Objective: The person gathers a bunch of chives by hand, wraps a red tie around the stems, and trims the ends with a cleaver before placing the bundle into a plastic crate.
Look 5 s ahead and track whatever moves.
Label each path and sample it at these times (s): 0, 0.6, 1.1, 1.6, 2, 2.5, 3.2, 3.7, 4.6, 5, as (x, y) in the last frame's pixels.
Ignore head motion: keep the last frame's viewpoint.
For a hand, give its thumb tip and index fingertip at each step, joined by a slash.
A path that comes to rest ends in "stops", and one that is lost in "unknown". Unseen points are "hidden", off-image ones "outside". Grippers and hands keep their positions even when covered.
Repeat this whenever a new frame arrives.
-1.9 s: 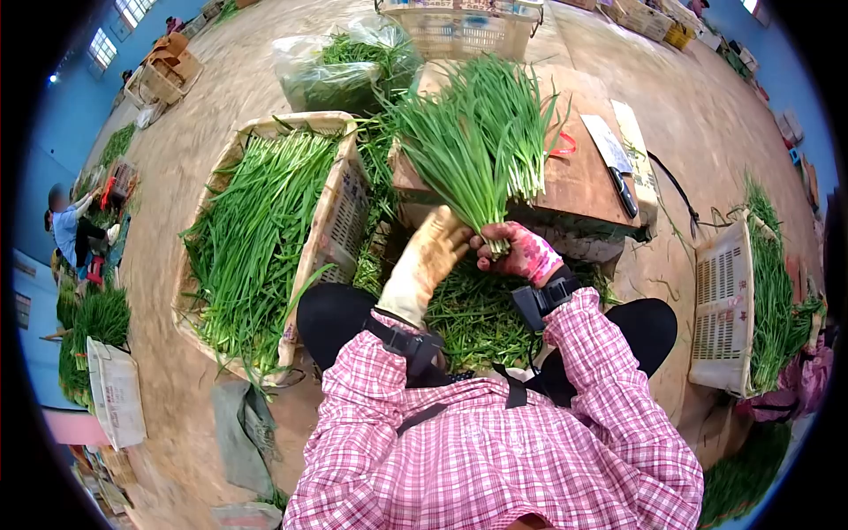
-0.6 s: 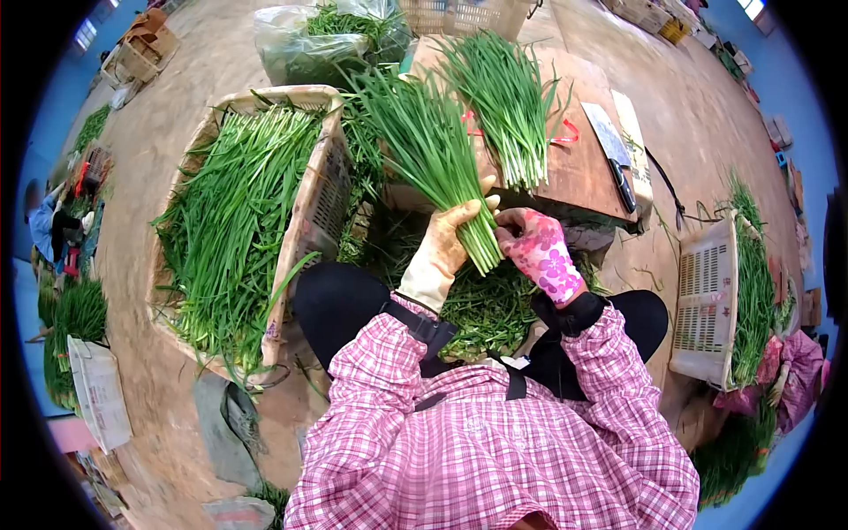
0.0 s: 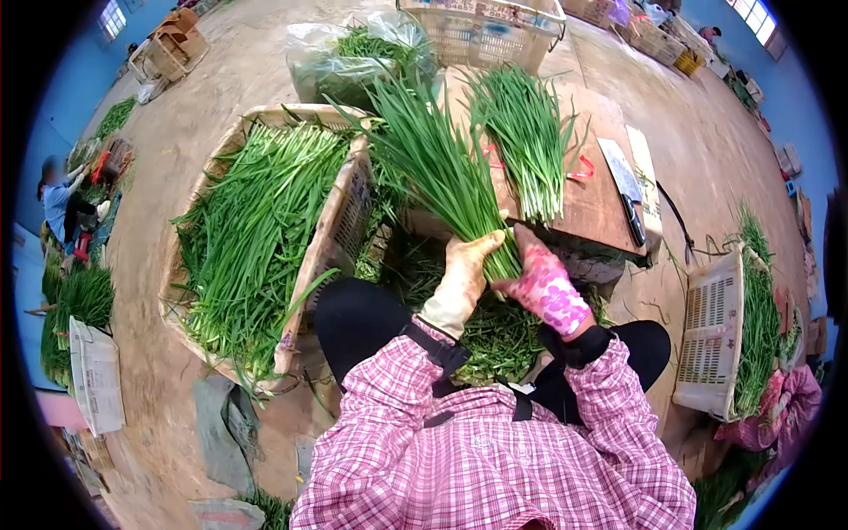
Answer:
bunch of green chives: (448, 175) (472, 117) (553, 131) (533, 136) stops
left hand: (501, 234)/(500, 217) (547, 175)/(527, 171) (537, 140)/(540, 118) (579, 167)/(578, 164) (587, 177)/(585, 173) (582, 176)/(583, 173) (570, 175)/(568, 173) (575, 174)/(569, 171) (550, 127)/(546, 114) (285, 176)/(286, 179)
right hand: (500, 281)/(520, 227) (526, 235)/(536, 200) (561, 178)/(552, 179) (574, 199)/(555, 212) (574, 198)/(570, 191) (576, 190)/(569, 186) (577, 176)/(582, 177) (592, 180)/(590, 182) (579, 190)/(574, 185) (591, 179)/(588, 172)

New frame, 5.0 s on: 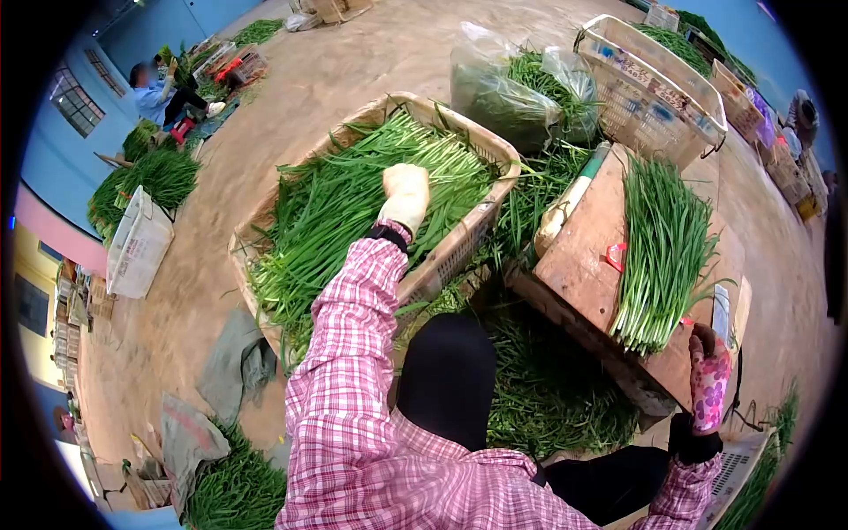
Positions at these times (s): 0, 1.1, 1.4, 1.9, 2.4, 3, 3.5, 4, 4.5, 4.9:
bunch of green chives: hidden (430, 195) (431, 184) (413, 185) (359, 170) (342, 219) (392, 116) (680, 127) (812, 373) (790, 421)
left hand: (416, 183)/(415, 186) (468, 174)/(450, 159) (446, 137)/(445, 129) (435, 142)/(434, 128) (378, 127)/(376, 101) (331, 175)/(298, 126) (343, 286)/(338, 264) (305, 295)/(297, 265) (510, 451)/(519, 449) outside/(649, 504)
right hand: (697, 338)/(698, 329) (602, 317)/(606, 296) (479, 189)/(476, 165) (455, 169)/(450, 138) (420, 141)/(444, 83) (341, 156)/(345, 146) (453, 16)/outside unknown

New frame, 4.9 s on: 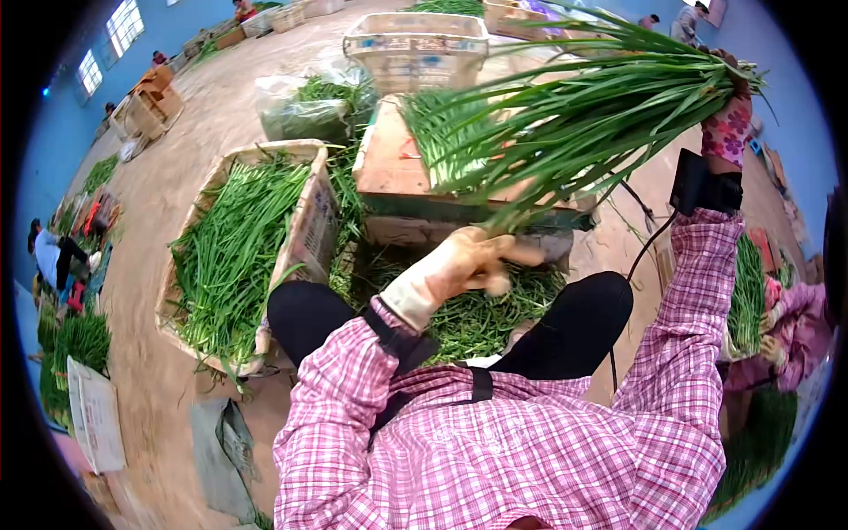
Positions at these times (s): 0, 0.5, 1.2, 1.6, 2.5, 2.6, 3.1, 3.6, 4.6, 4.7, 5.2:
bunch of green chives: (616, 113) (648, 191) (510, 228) (474, 213) (375, 106) (364, 88) (369, 96) (309, 181) (294, 219) (290, 223) (300, 213)
left hand: (504, 241)/(520, 222) (413, 281)/(406, 281) (469, 219)/(541, 238) (465, 238)/(504, 230) (399, 142)/(389, 120) (397, 109)/(379, 79) (402, 136)/(389, 125) (334, 181)/(339, 178) (315, 222)/(298, 192) (305, 223)/(285, 194) (326, 226)/(310, 189)
right hand: (730, 69)/(720, 49) (727, 148)/(725, 136) (505, 311)/(483, 293) (459, 335)/(436, 330) (388, 115)/(371, 109) (372, 71)/(358, 70) (375, 116)/(375, 108) (415, 139)/(408, 138) (398, 218)/(390, 179) (420, 228)/(428, 199) (391, 233)/(387, 222)

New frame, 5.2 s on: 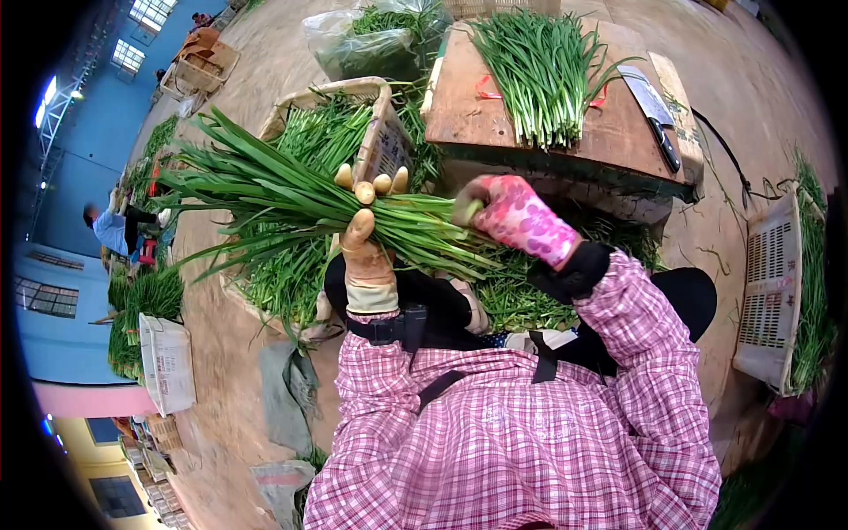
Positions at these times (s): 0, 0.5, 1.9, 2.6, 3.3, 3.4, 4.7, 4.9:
bunch of green chives: (334, 205) (332, 207) (340, 183) (328, 181) (339, 184) (334, 186) (336, 171) (351, 194)
left hand: (370, 219)/(346, 170) (363, 212)/(340, 170) (364, 174)/(361, 155) (406, 178)/(380, 157) (371, 166)/(373, 158) (366, 166)/(367, 161) (383, 155)/(392, 149) (403, 171)/(414, 166)
right hand: (461, 217)/(457, 198) (470, 239)/(461, 223) (550, 210)/(547, 203) (481, 188)/(473, 194) (461, 211)/(473, 214) (481, 199)/(488, 201) (441, 229)/(442, 144) (465, 225)/(456, 162)

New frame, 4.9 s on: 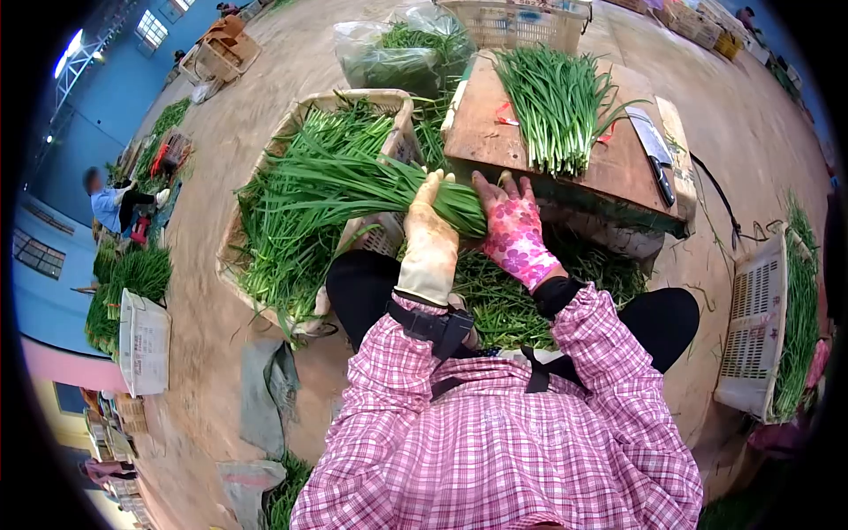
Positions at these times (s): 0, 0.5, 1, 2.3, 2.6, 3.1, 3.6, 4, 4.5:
bunch of green chives: (378, 188) (468, 168) (446, 179) (362, 178) (352, 183) (378, 179) (378, 182) (385, 191) (373, 189)
left hand: (430, 174)/(439, 172) (458, 218)/(477, 212) (449, 190)/(486, 177) (382, 171)/(374, 148) (374, 177)/(364, 153) (399, 171)/(404, 159) (405, 170)/(405, 157) (409, 183)/(406, 175) (405, 178)/(403, 169)
right hand: (476, 234)/(477, 174) (497, 241)/(494, 229) (492, 256)/(486, 259) (493, 223)/(503, 192) (526, 239)/(526, 232) (515, 203)/(514, 199) (503, 217)/(515, 209) (554, 225)/(561, 220) (500, 234)/(506, 229)

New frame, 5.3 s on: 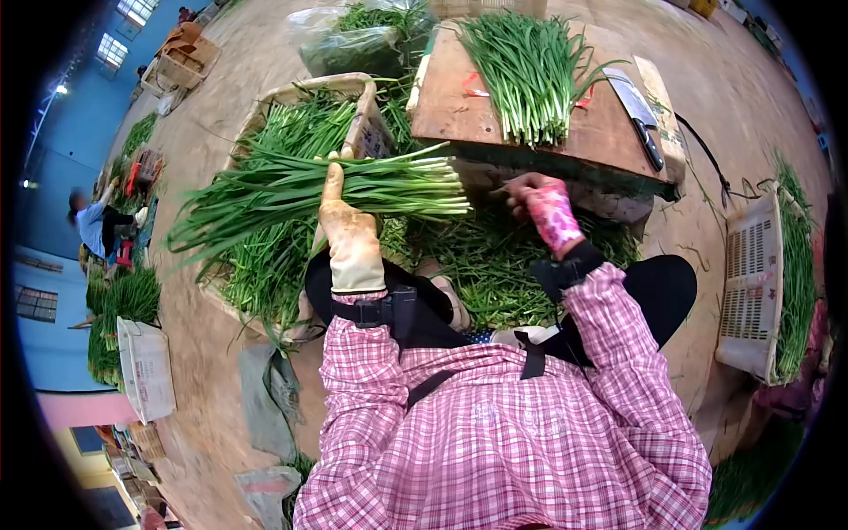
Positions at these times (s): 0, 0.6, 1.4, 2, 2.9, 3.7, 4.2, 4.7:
bunch of green chives: (325, 189) (346, 184) (358, 199) (386, 191) (474, 163) (460, 157) (419, 128) (404, 138)
left hand: (333, 170)/(341, 159) (349, 169)/(341, 153) (361, 205)/(341, 181) (410, 217)/(392, 189) (499, 192)/(496, 174) (492, 187)/(511, 189) (435, 109)/(438, 107) (430, 119)/(442, 124)
right hand: (512, 187)/(509, 186) (469, 184)/(474, 171) (479, 197)/(474, 178) (563, 196)/(558, 191) (557, 206)/(550, 204) (562, 212)/(550, 209) (574, 193)/(571, 191) (525, 181)/(527, 178)

